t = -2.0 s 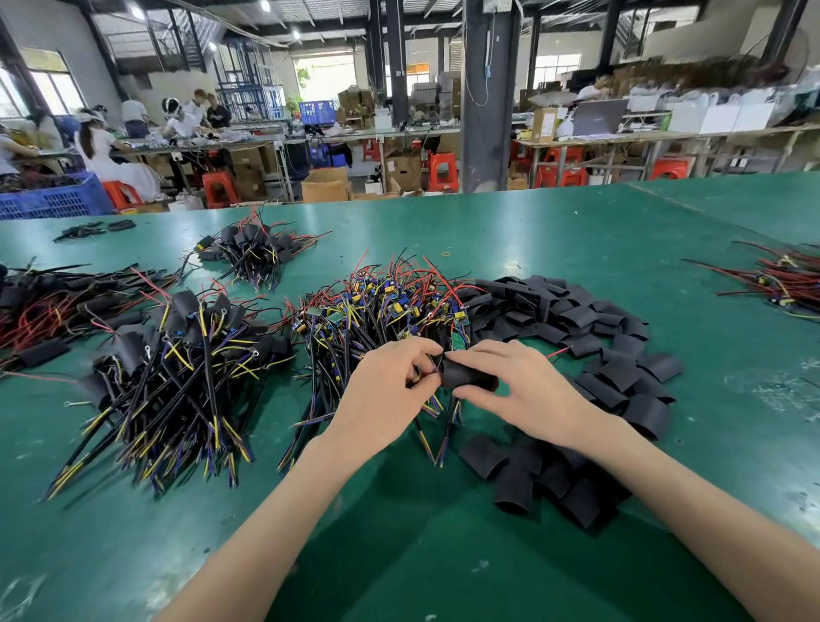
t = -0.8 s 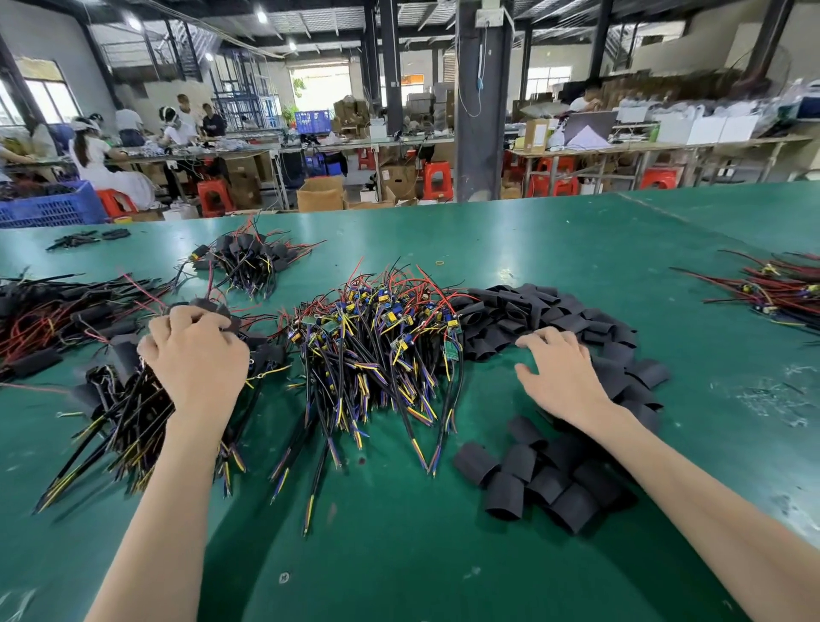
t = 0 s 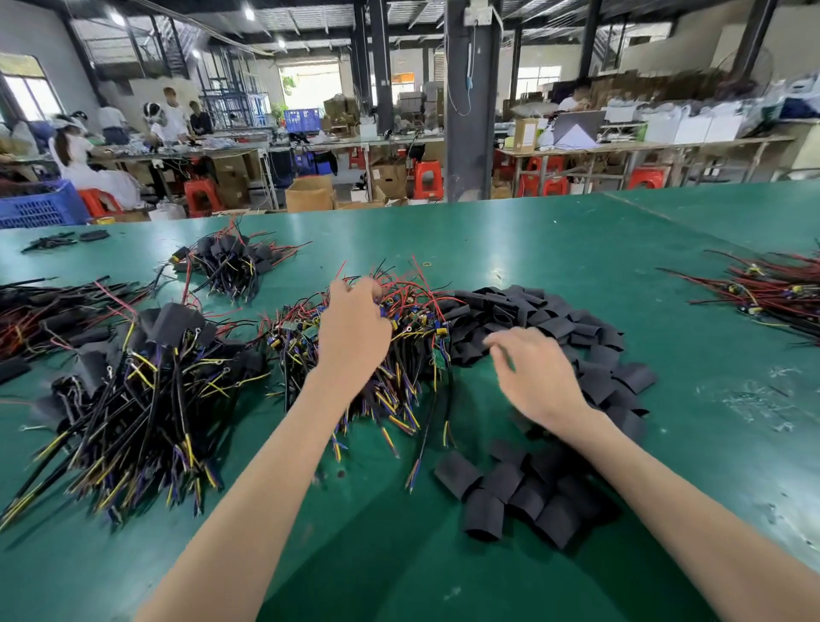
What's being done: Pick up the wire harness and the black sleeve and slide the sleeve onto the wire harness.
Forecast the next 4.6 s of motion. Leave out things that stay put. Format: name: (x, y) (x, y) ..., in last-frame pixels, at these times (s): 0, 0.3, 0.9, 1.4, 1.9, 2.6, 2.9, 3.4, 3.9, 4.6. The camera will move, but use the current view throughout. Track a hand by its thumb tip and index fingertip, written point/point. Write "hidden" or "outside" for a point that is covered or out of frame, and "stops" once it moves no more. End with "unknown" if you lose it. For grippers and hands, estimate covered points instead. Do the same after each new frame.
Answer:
black sleeve: hidden hidden (530, 333) (478, 347) (475, 346) (433, 372) (437, 378) (442, 374) (439, 378) (432, 386)
wire harness: (374, 308) (358, 306) (322, 305) (311, 338) (328, 350) (400, 375) (402, 376) (410, 378) stops
left hand: (370, 309)/(377, 290) (357, 292)/(353, 292) (319, 285)/(324, 289) (348, 335)/(352, 339) (364, 345)/(366, 351) (404, 387)/(420, 336) (416, 385)/(411, 346) (408, 381)/(412, 370) (410, 379)/(405, 366) (415, 387)/(414, 368)
right hand: (497, 346)/(486, 338) (518, 358)/(523, 344) (537, 367)/(530, 327) (493, 375)/(466, 325) (494, 378)/(462, 331) (462, 404)/(419, 349) (434, 397)/(423, 354) (443, 391)/(429, 353) (443, 394)/(426, 357) (434, 397)/(420, 365)

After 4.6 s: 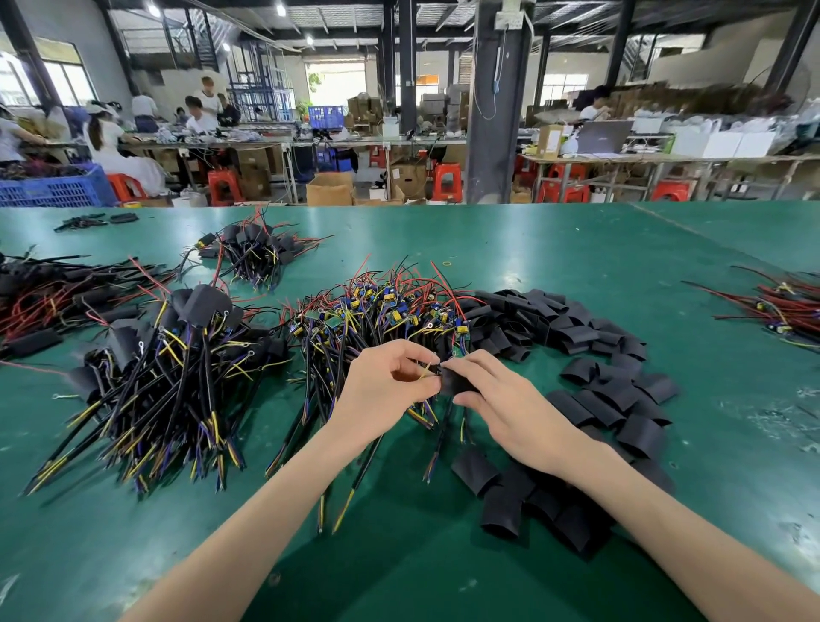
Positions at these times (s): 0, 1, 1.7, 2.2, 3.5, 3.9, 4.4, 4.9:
black sleeve: (455, 381) (222, 251) (204, 272) (191, 288) stops
wire harness: (432, 372) (199, 264) (204, 318) (207, 358) stops
black sleeve: hidden hidden hidden (509, 371) (504, 355) (505, 360) (509, 356) (510, 355)
wire harness: hidden hidden hidden (450, 304) (422, 320) (398, 350) (400, 361) (401, 362)
left hand: (437, 382)/(437, 363) (194, 276)/(210, 254) (230, 295)/(181, 258) (475, 323)/(447, 318) (414, 325)/(416, 316) (394, 350)/(395, 349) (398, 360)/(401, 358) (398, 361)/(400, 357)
right hand: (455, 392)/(443, 360) (545, 363)/(556, 328) (487, 366)/(479, 341) (497, 374)/(496, 349) (492, 354)/(492, 324) (484, 372)/(485, 347) (486, 377)/(497, 347) (486, 376)/(497, 346)

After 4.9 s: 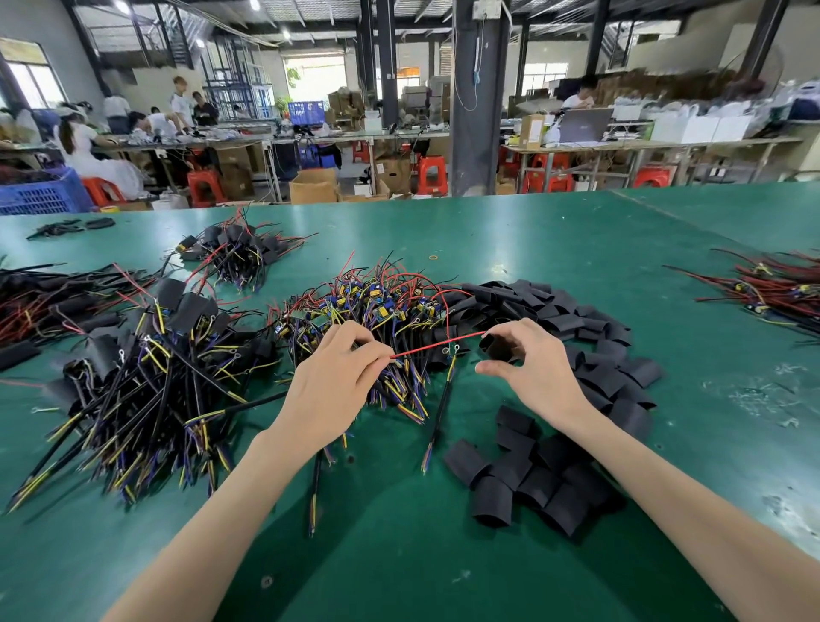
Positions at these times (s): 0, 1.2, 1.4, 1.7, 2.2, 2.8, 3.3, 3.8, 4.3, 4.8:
black sleeve: (497, 346) (454, 370) (457, 369) (459, 372) (458, 378) (449, 384) (449, 389) (441, 388) (453, 376) (445, 386)
wire harness: (388, 358) (421, 373) (422, 375) (424, 375) (423, 378) (424, 383) (422, 389) (421, 385) (429, 372) (422, 380)
left hand: (385, 357)/(387, 353) (421, 383)/(429, 335) (419, 380)/(432, 342) (420, 381)/(430, 345) (413, 382)/(432, 353) (424, 389)/(437, 347) (425, 396)/(446, 328) (421, 392)/(441, 335) (420, 372)/(418, 355) (425, 379)/(424, 389)
right hand: (474, 368)/(484, 337) (440, 388)/(438, 348) (440, 392)/(443, 354) (441, 391)/(445, 356) (437, 402)/(438, 365) (431, 405)/(436, 368) (435, 404)/(436, 372) (435, 406)/(429, 372) (440, 393)/(440, 365) (433, 402)/(430, 368)

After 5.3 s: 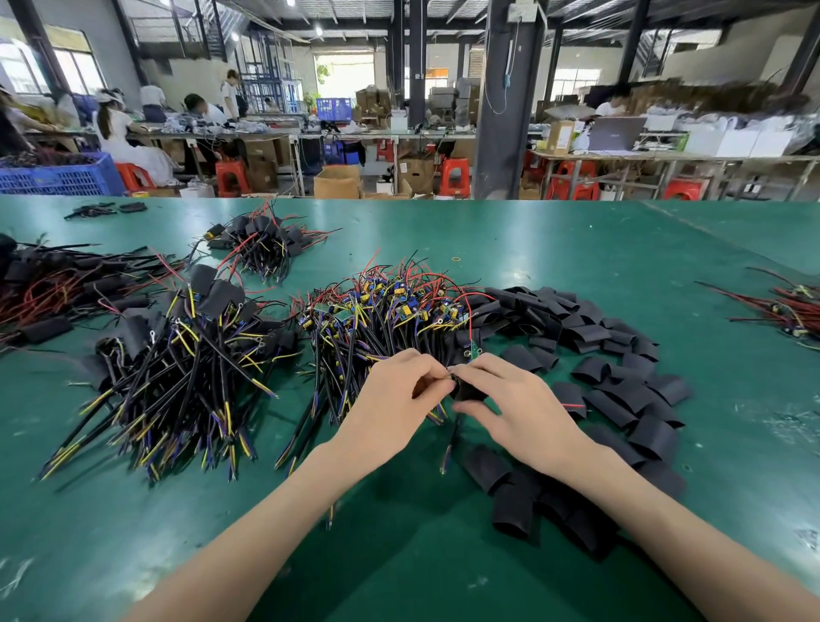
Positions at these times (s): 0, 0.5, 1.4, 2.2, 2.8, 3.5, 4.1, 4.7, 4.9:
black sleeve: (468, 389) (400, 317) (227, 290) (220, 298) stops
wire harness: (447, 382) (373, 324) (206, 330) (219, 354) stops
black sleeve: hidden hidden hidden hidden hidden (515, 372) (508, 393) (509, 366) (514, 355)
wire harness: (454, 430) (454, 430) (454, 430) (480, 353) (390, 258) (427, 293) (422, 348) (428, 360) (428, 362)
left hand: (449, 381)/(446, 385) (382, 316)/(383, 316) (224, 305)/(216, 279) (466, 299)/(461, 314) (405, 231)/(424, 231) (438, 271)/(444, 283) (426, 343)/(441, 333) (434, 357)/(448, 353) (432, 360)/(449, 355)
right hand: (453, 401)/(448, 370) (466, 379)/(475, 328) (506, 370)/(501, 339) (484, 371)/(467, 332) (557, 530)/(456, 417) (497, 373)/(497, 369) (491, 394)/(466, 375) (497, 378)/(492, 350) (501, 369)/(497, 335)

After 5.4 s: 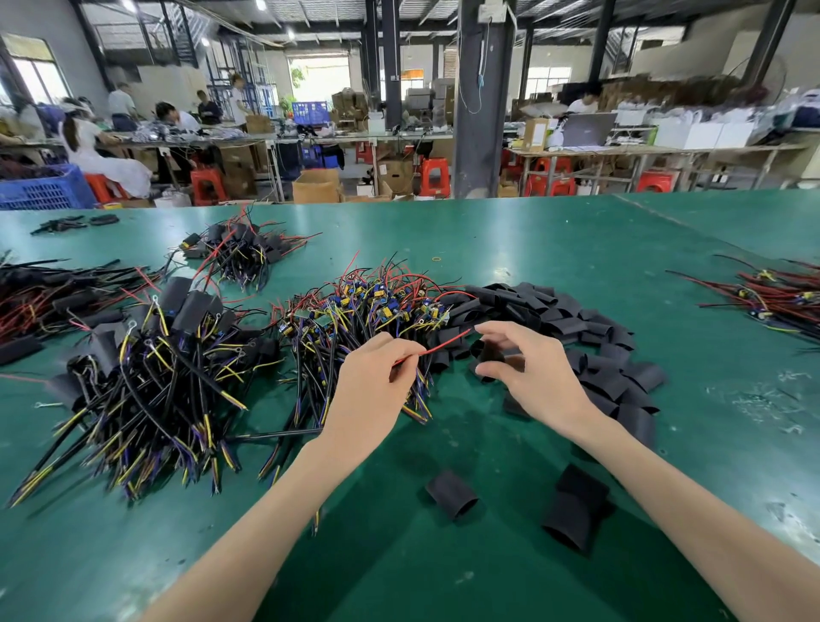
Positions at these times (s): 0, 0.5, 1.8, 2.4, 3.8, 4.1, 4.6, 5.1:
black sleeve: (493, 353) (498, 350) (478, 357) (467, 372) (475, 402) (474, 398) (471, 391) (459, 396)
wire harness: (401, 362) (408, 371) (426, 386) (423, 376) (433, 394) (436, 394) (443, 387) (435, 390)
left hand: (408, 355)/(423, 351) (417, 362)/(432, 356) (441, 398)/(433, 397) (436, 373)/(439, 389) (444, 394)/(448, 399) (448, 404)/(451, 386) (438, 388)/(443, 374) (437, 394)/(437, 384)
right hand: (479, 368)/(473, 328) (478, 362)/(480, 322) (470, 370)/(458, 327) (456, 380)/(447, 351) (456, 411)/(436, 381) (457, 408)/(437, 375) (454, 398)/(437, 363) (442, 405)/(430, 374)

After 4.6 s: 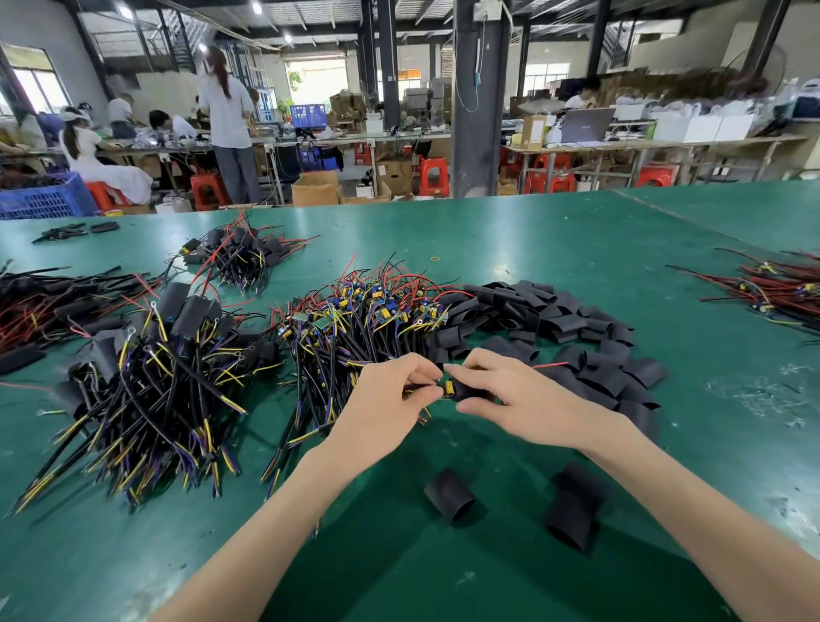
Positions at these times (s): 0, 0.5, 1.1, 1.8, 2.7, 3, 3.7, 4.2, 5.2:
black sleeve: (470, 390) (458, 395) (457, 391) (453, 396) (450, 372) (414, 327) (201, 311) stops
wire harness: (442, 387) (435, 390) (435, 385) (432, 389) (422, 373) (380, 332) (176, 352) (162, 371) (162, 371)
black sleeve: hidden hidden hidden hidden hidden hidden (489, 374) (492, 354) (496, 346)
wire harness: hidden hidden hidden hidden hidden hidden hidden (353, 308) (349, 216)
left hand: (437, 388)/(442, 374) (436, 394)/(436, 384) (439, 391)/(441, 382) (443, 400)/(446, 386) (429, 382)/(430, 372) (394, 339)/(403, 319) (186, 336)/(162, 298) (362, 286)/(358, 281) (373, 137)/(391, 138)
right hand: (453, 398)/(436, 363) (441, 405)/(429, 374) (445, 406)/(438, 371) (447, 407)/(434, 376) (451, 378)/(440, 350) (485, 345)/(490, 307) (475, 375)/(473, 358) (482, 358)/(476, 343) (485, 359)/(475, 318)

